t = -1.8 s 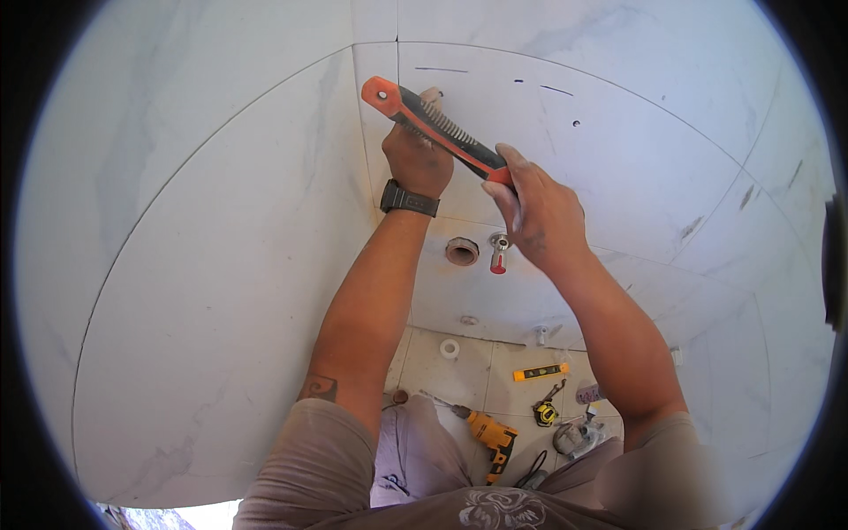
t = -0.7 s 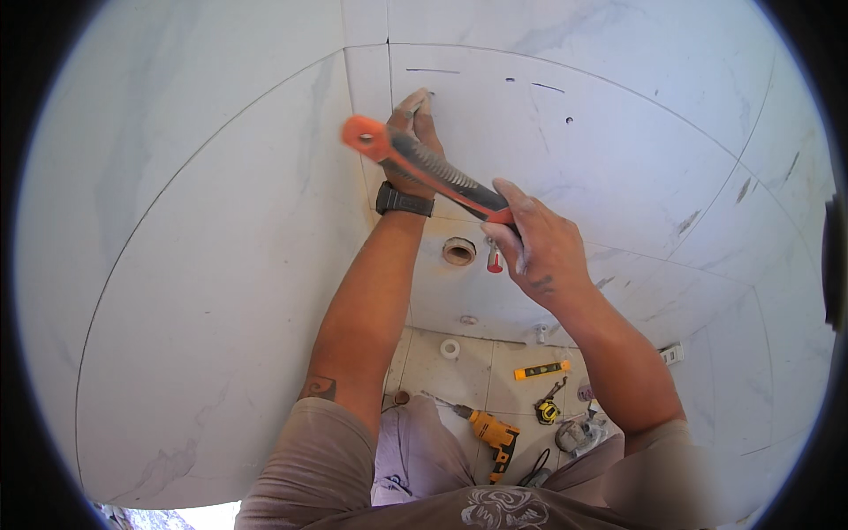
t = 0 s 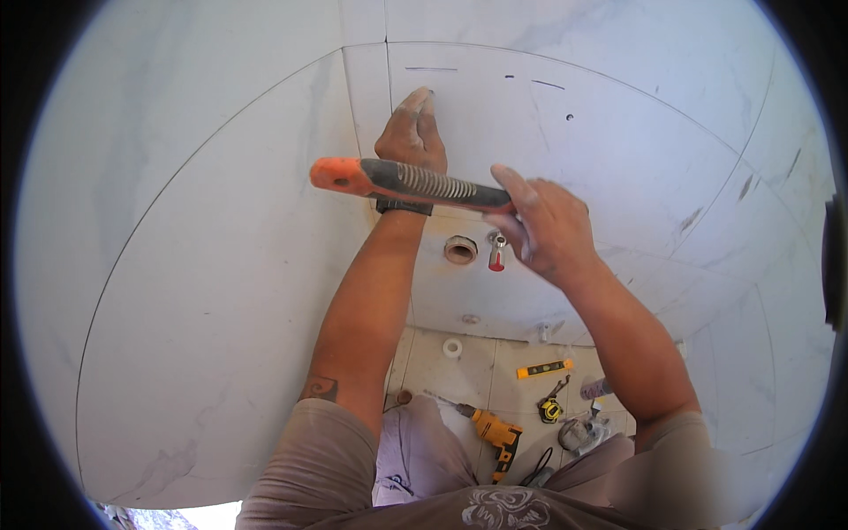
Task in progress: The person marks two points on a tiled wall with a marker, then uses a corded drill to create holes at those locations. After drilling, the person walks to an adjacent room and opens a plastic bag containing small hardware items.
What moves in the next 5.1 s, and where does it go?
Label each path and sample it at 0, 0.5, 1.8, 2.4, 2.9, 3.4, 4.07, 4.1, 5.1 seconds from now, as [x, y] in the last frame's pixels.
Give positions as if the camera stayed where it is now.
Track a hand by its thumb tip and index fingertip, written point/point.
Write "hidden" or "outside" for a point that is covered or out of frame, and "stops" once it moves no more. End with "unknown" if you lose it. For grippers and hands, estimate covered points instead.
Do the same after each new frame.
orange and black handled wrench: [440, 188] [440, 161] [447, 133] [436, 144] [421, 174] [449, 197] [547, 394] stops
left hand: [424, 108]/[423, 95] [424, 105]/[423, 95] [424, 105]/[423, 92] [423, 107]/[421, 91] [421, 102]/[423, 89] [415, 98]/[419, 92] [525, 428]/[514, 422] [525, 430]/[515, 422] [499, 412]/[493, 396]
right hand: [486, 201]/[496, 155] [487, 204]/[498, 157] [483, 189]/[492, 137] [483, 192]/[494, 148] [474, 199]/[481, 149] [486, 244]/[498, 202] [527, 411]/[525, 411] [529, 412]/[528, 412] [498, 451]/[498, 454]

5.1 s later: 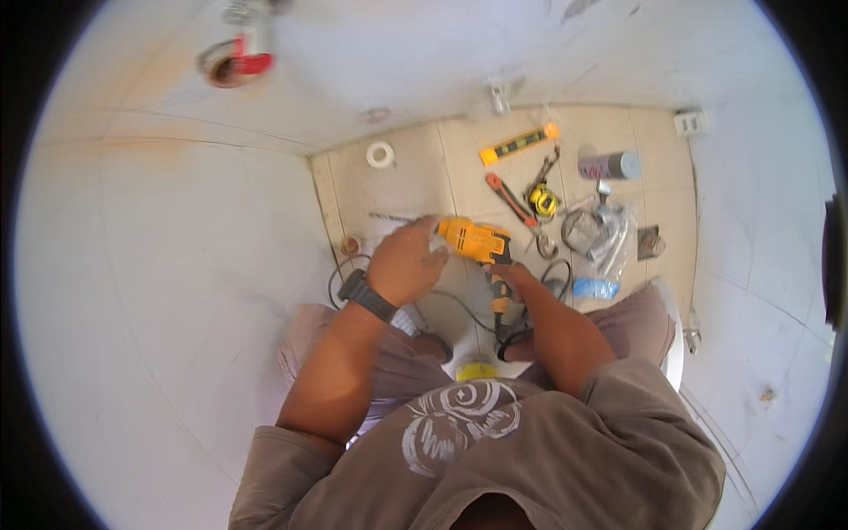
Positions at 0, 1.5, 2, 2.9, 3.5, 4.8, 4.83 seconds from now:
yellow corded drill: [474, 244] outside hidden hidden hidden hidden hidden

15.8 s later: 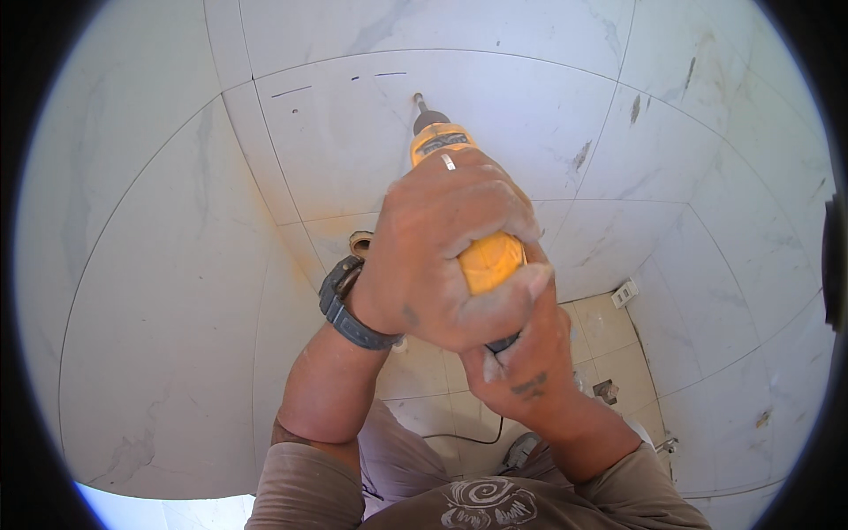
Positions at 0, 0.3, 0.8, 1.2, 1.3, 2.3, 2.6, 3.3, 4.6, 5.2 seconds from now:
left hand: [521, 278]/[519, 233] [527, 280]/[519, 234] [524, 281]/[518, 231] [528, 282]/[515, 226] [530, 281]/[516, 226] [531, 279]/[515, 223] [530, 279]/[514, 222] [527, 281]/[513, 223] [522, 277]/[505, 219] [528, 272]/[508, 212]
right hand: [461, 327]/[514, 249] [462, 325]/[512, 255] [464, 326]/[515, 244] [466, 320]/[519, 230] [466, 320]/[519, 230] [473, 318]/[518, 236] [472, 318]/[524, 212] [478, 318]/[523, 211] [479, 316]/[521, 211] [479, 310]/[523, 203]

